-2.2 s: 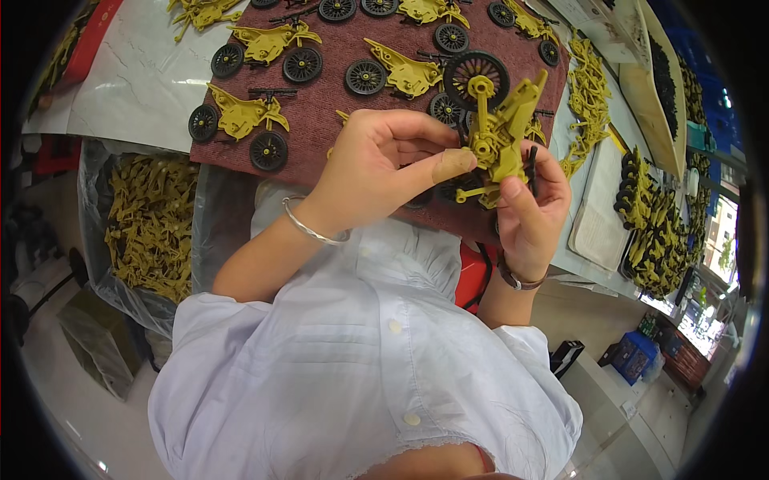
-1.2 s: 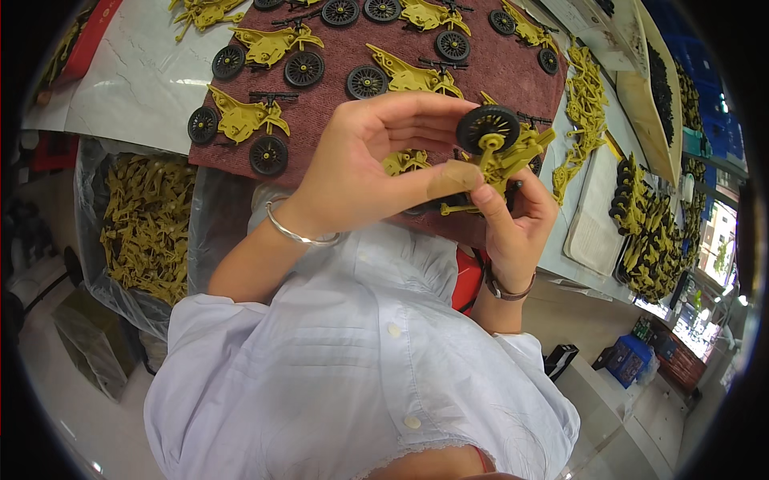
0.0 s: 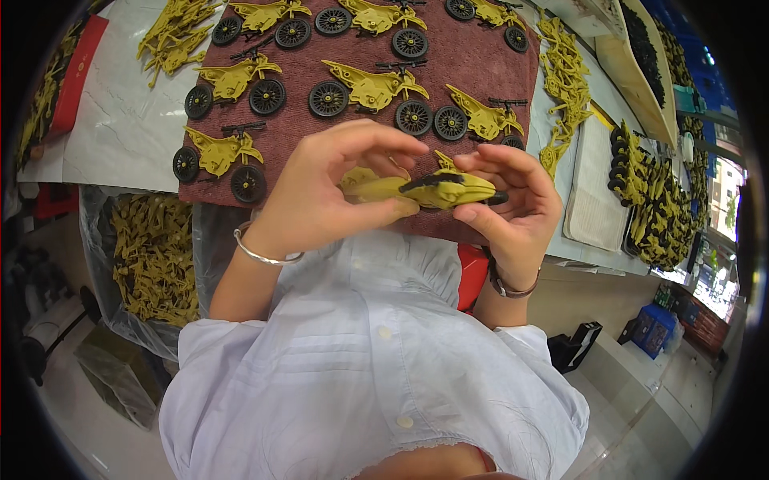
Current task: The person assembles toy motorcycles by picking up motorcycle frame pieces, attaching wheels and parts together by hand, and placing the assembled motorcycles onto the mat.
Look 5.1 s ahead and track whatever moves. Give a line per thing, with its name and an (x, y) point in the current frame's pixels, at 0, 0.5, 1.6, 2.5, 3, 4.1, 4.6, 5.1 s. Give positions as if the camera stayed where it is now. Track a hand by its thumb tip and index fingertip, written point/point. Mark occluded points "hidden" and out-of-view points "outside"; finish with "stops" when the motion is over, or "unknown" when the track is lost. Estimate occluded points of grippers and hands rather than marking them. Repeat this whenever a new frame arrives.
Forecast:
yellow toy motorcycle: (421, 190) (431, 183) (490, 80) (495, 59) stops
yellow toy motorcycle: (484, 119) (484, 119) (484, 119) (484, 119) (484, 119) (513, 118) (506, 133) (499, 162)
left hand: (405, 205)/(418, 153) (406, 205)/(417, 166) (489, 98)/(506, 62) (453, 113)/(465, 94) (455, 121)/(467, 100) (502, 106)/(493, 97) (494, 119)/(486, 111) (480, 134)/(492, 133)
right hand: (453, 215)/(479, 149) (458, 210)/(500, 155) (554, 175)/(573, 156) (545, 139)/(549, 135) (500, 99)/(508, 94) (547, 110)/(544, 100) (544, 128)/(533, 115) (531, 149)/(529, 119)

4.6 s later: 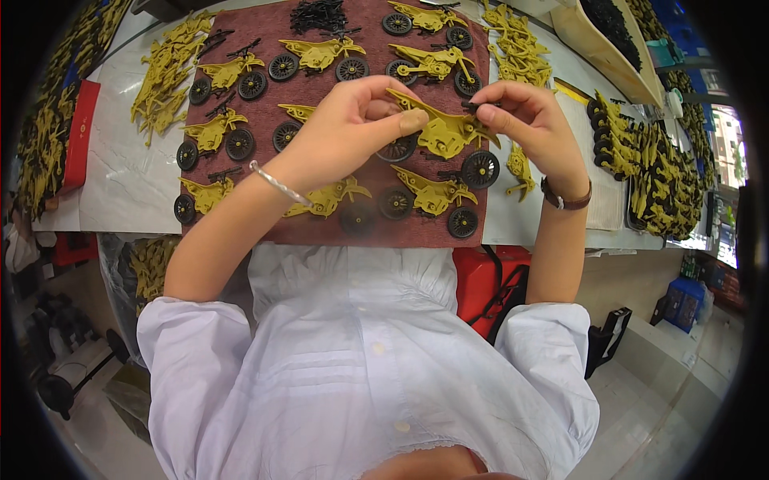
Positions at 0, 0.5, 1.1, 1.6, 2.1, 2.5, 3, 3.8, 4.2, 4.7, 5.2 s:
yellow toy motorcycle: (445, 132) (442, 160) (445, 168) (437, 152) (442, 164) (438, 168) (442, 181) (461, 163) (460, 167) (465, 184) (457, 173)
yellow motorcycle frame half: (519, 168) hidden hidden (518, 170) (443, 164) (437, 170) (440, 185) hidden hidden hidden hidden
left hand: (425, 122)/(424, 116) (409, 138)/(429, 135) (413, 157)/(429, 152) (379, 137)/(416, 131) (427, 183)/(426, 147) (427, 172)/(430, 152) (427, 185)/(435, 163) (432, 196)/(430, 176) (424, 198)/(429, 184) (429, 207)/(431, 193) (427, 203)/(428, 190)
right hand: (482, 116)/(472, 107) (474, 141)/(469, 112) (500, 159)/(496, 144) (527, 190)/(533, 181) (478, 191)/(480, 169) (469, 191)/(465, 172) (466, 203)/(488, 154) (472, 191)/(483, 153) (462, 199)/(474, 163) (460, 210)/(461, 182) (457, 189)/(456, 175)

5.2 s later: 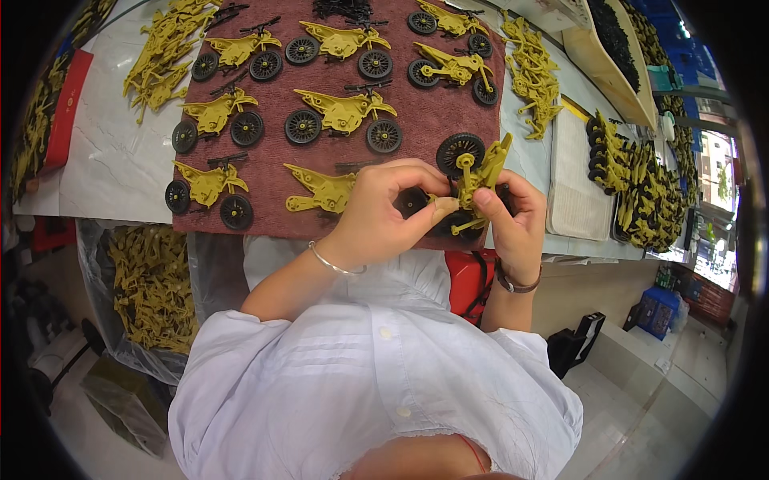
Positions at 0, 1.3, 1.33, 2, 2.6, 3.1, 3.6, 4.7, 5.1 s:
yellow toy motorcycle: (478, 182) (484, 179) (484, 181) (473, 191) (481, 183) (492, 135) (486, 130) stops
yellow toy motorcycle: (448, 206) (448, 206) (448, 206) (448, 206) (448, 206) (448, 206) (448, 206) (458, 178) (454, 180)
yellow motorcycle frame half: hidden hidden hidden hidden hidden hidden (543, 115) (459, 178) (457, 183)
left hand: (443, 208)/(445, 196) (439, 176)/(436, 141) (439, 182)/(438, 146) (452, 217)/(462, 174) (453, 212)/(460, 169) (423, 178)/(432, 146) (424, 203)/(426, 184) (412, 136)/(449, 152) (445, 177)/(452, 162)
right hand: (475, 197)/(473, 183) (479, 206)/(496, 173) (480, 207)/(496, 174) (468, 214)/(494, 169) (477, 200)/(496, 166) (507, 144)/(521, 124) (543, 124)/(558, 128) (497, 203)/(497, 172) (487, 203)/(493, 169)

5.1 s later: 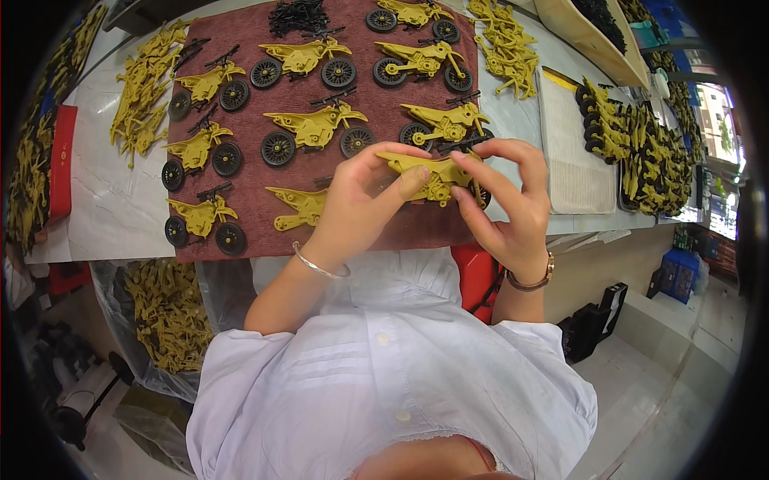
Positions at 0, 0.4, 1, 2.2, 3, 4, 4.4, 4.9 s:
yellow toy motorcycle: (435, 175) (444, 188) (450, 155) (462, 176) (455, 173) (434, 194) (443, 186) (443, 188)
left hand: (420, 175)/(428, 158) (428, 196)/(435, 170) (422, 193)/(421, 158) (421, 206)/(423, 191) (419, 200)/(418, 191) (409, 181)/(411, 151) (415, 186)/(411, 145) (429, 208)/(429, 173)
right hand: (471, 194)/(468, 159) (466, 202)/(465, 165) (477, 179)/(480, 147) (454, 207)/(453, 176) (446, 200)/(445, 172) (436, 220)/(449, 173) (469, 203)/(482, 161) (463, 215)/(494, 152)

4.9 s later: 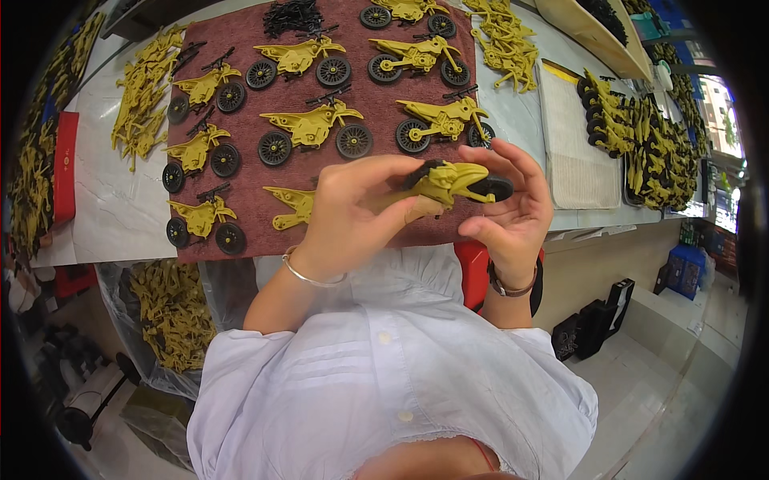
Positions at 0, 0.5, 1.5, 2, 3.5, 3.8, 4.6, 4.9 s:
yellow toy motorcycle without rear wheel: (296, 208) (296, 208) (296, 208) (316, 200) (315, 198) (321, 193) (335, 196) (339, 197)
yellow motorcycle frame half: hidden hidden (523, 69) (427, 125) (318, 200) (324, 195) (339, 200) (342, 200)
left hand: (425, 205)/(424, 169) (442, 192)/(445, 139) (272, 211)/(269, 200) (275, 180)/(281, 174) (259, 185)/(284, 174) (262, 176)/(293, 161) (318, 198)/(319, 163) (321, 202)/(323, 169)
right hand: (460, 211)/(491, 146) (487, 196)/(512, 155) (529, 78)/(547, 72) (457, 150)/(476, 131) (356, 208)/(370, 176) (360, 199)/(372, 169) (369, 205)/(364, 170) (371, 207)/(368, 168)

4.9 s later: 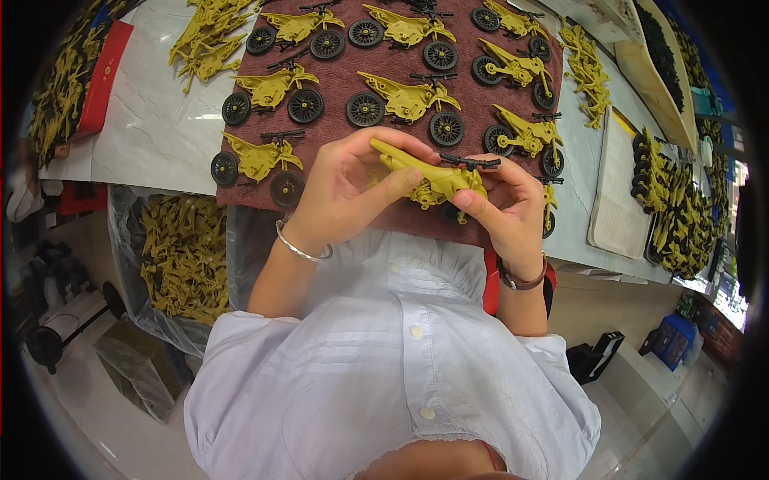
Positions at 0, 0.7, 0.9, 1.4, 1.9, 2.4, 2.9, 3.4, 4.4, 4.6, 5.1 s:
yellow toy motorcycle without rear wheel: (435, 180) (463, 168) (468, 176) (469, 173) (472, 172) (470, 174) (473, 178) (449, 193) (434, 198) (434, 201) (432, 194)
left hand: (416, 179)/(425, 147) (424, 192)/(428, 173) (428, 196)/(431, 181) (430, 197)/(435, 186) (429, 206)/(430, 191) (422, 200)/(428, 193) (432, 207)/(430, 194) (448, 207)/(455, 150) (420, 214)/(423, 174) (421, 218)/(422, 183) (431, 220)/(437, 176)
right hand: (457, 199)/(462, 160) (472, 196)/(482, 157) (460, 207)/(465, 167) (457, 205)/(455, 171) (453, 202)/(458, 169) (455, 205)/(454, 172) (452, 210)/(455, 174) (435, 217)/(443, 190) (458, 219)/(469, 179) (455, 219)/(467, 183) (460, 219)/(503, 167)

